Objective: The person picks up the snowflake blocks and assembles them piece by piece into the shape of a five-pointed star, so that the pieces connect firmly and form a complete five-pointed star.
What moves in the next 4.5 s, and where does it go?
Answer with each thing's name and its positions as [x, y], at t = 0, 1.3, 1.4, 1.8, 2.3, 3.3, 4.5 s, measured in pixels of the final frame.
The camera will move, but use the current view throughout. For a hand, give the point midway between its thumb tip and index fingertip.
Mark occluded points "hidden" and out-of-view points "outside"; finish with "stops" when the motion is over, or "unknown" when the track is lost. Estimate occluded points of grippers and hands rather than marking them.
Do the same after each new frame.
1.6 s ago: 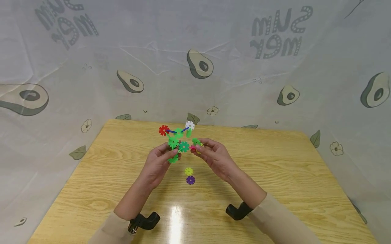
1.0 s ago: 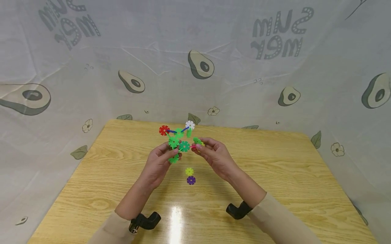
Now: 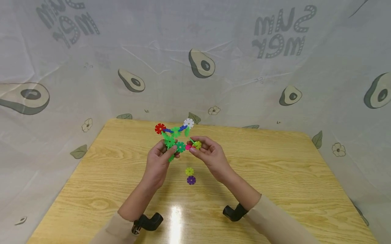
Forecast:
mostly green snowflake block assembly: [173, 136] [180, 138] [180, 138] [180, 141] [182, 143] [183, 139] [158, 131]
pink, yellow and green snowflake block cluster: [194, 144] [198, 148] [198, 148] [195, 156] [195, 160] [193, 157] [168, 148]
left hand: [180, 143] [186, 146] [186, 146] [183, 149] [183, 150] [194, 150] [170, 140]
right hand: [195, 145] [196, 147] [196, 147] [196, 156] [195, 158] [193, 156] [191, 161]

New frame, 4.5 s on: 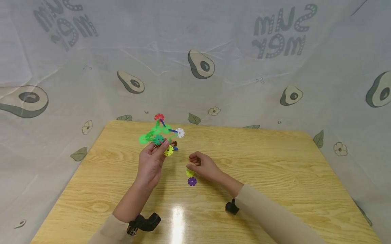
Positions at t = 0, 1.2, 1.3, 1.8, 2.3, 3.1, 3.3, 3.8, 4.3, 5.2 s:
mostly green snowflake block assembly: [159, 132] [160, 133] [160, 133] [164, 133] [165, 134] [174, 133] [176, 134] [175, 134] [177, 135] [177, 137]
pink, yellow and green snowflake block cluster: [169, 150] [169, 151] [170, 150] [173, 151] [175, 152] [180, 154] [182, 155] [182, 158] stops
yellow snowflake block: [191, 174] [190, 173] [190, 173] [190, 174] [194, 175] [192, 148] [190, 146] [191, 144] stops
left hand: [171, 141] [171, 142] [172, 142] [175, 143] [177, 143] [184, 144] [185, 145] [186, 148] stops
right hand: [192, 162] [192, 173] [192, 173] [192, 174] [195, 175] [192, 150] [193, 147] [194, 144] stops

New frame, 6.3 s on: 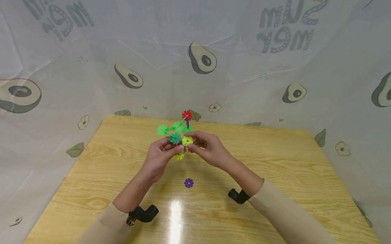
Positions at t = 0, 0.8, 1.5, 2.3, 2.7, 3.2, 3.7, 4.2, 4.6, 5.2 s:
mostly green snowflake block assembly: [178, 128] [160, 121] [152, 124] [156, 127] [162, 128] [170, 129] [179, 131] [183, 132] stops
pink, yellow and green snowflake block cluster: [180, 155] [168, 146] [162, 149] [162, 153] [166, 152] [172, 153] [180, 158] [183, 159] stops
yellow snowflake block: [187, 141] [172, 131] [165, 133] [168, 137] [173, 136] [179, 138] [189, 144] [191, 146] stops
blue, teal and brown snowflake block cluster: hidden [174, 145] [172, 142] [176, 142] [186, 145] [202, 147] [207, 143] [207, 144] stops
left hand: [186, 144] [172, 136] [166, 138] [169, 141] [173, 139] [180, 140] [190, 144] [192, 147] stops
right hand: [190, 141] [186, 155] [177, 144] [174, 141] [189, 147] [206, 148] [207, 143] [206, 144] stops

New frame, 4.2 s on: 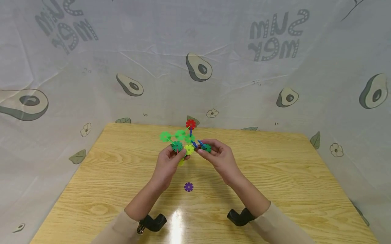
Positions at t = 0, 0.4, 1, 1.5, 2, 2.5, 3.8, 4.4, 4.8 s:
mostly green snowflake block assembly: [181, 136] [182, 137] [182, 136] [180, 137] [181, 140] [188, 131] [195, 121] [194, 119] [189, 117]
pink, yellow and green snowflake block cluster: [181, 162] [183, 163] [183, 162] [174, 162] [173, 165] [168, 144] [171, 133] [169, 131] [164, 130]
yellow snowflake block: [189, 149] [190, 151] [189, 149] [185, 151] [185, 155] [185, 144] [186, 137] [185, 136] [179, 135]
blue, teal and brown snowflake block cluster: [204, 146] [203, 149] [203, 148] [199, 154] [198, 158] [196, 153] [197, 151] [196, 151] [190, 149]
left hand: [190, 150] [191, 151] [191, 149] [186, 150] [186, 154] [182, 145] [199, 145] [199, 145] [193, 142]
right hand: [204, 147] [201, 149] [201, 147] [200, 153] [199, 159] [198, 152] [196, 148] [195, 148] [204, 141]

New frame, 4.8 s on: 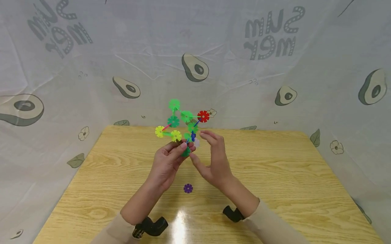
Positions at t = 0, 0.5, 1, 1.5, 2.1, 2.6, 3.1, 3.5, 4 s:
mostly green snowflake block assembly: [185, 118] [180, 118] [181, 118] [181, 119] [184, 121] [191, 125] [193, 126] [194, 130] [194, 125]
pink, yellow and green snowflake block cluster: [161, 131] [156, 132] [157, 132] [157, 133] [160, 134] [166, 136] [167, 135] [168, 138] [169, 133]
yellow snowflake block: [176, 136] [171, 136] [173, 137] [172, 137] [174, 138] [180, 142] [181, 143] [183, 146] [182, 141]
purple snowflake block: [188, 188] [188, 188] [188, 188] [188, 189] [212, 150] [197, 144] [194, 145] [192, 150] [193, 145]
blue, teal and brown snowflake block cluster: [186, 150] [182, 150] [183, 150] [183, 151] [184, 152] [189, 157] [189, 159] [188, 163] [189, 157]
left hand: [190, 144] [185, 144] [185, 144] [185, 144] [188, 145] [193, 150] [194, 151] [194, 154] [194, 149]
right hand: [200, 142] [195, 189] [189, 189] [192, 190] [212, 151] [200, 145] [198, 147] [197, 150] [199, 147]

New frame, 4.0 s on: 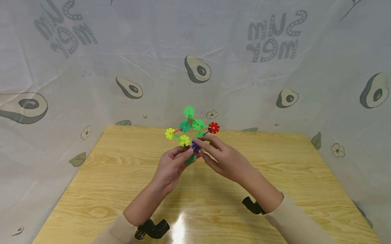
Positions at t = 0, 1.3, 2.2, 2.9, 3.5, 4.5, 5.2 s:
pink, yellow and green snowflake block cluster: [171, 134] [170, 129] [168, 132] [165, 136] stops
blue, teal and brown snowflake block cluster: [191, 158] [190, 153] [189, 153] [187, 157] [184, 158] [183, 160] [182, 161]

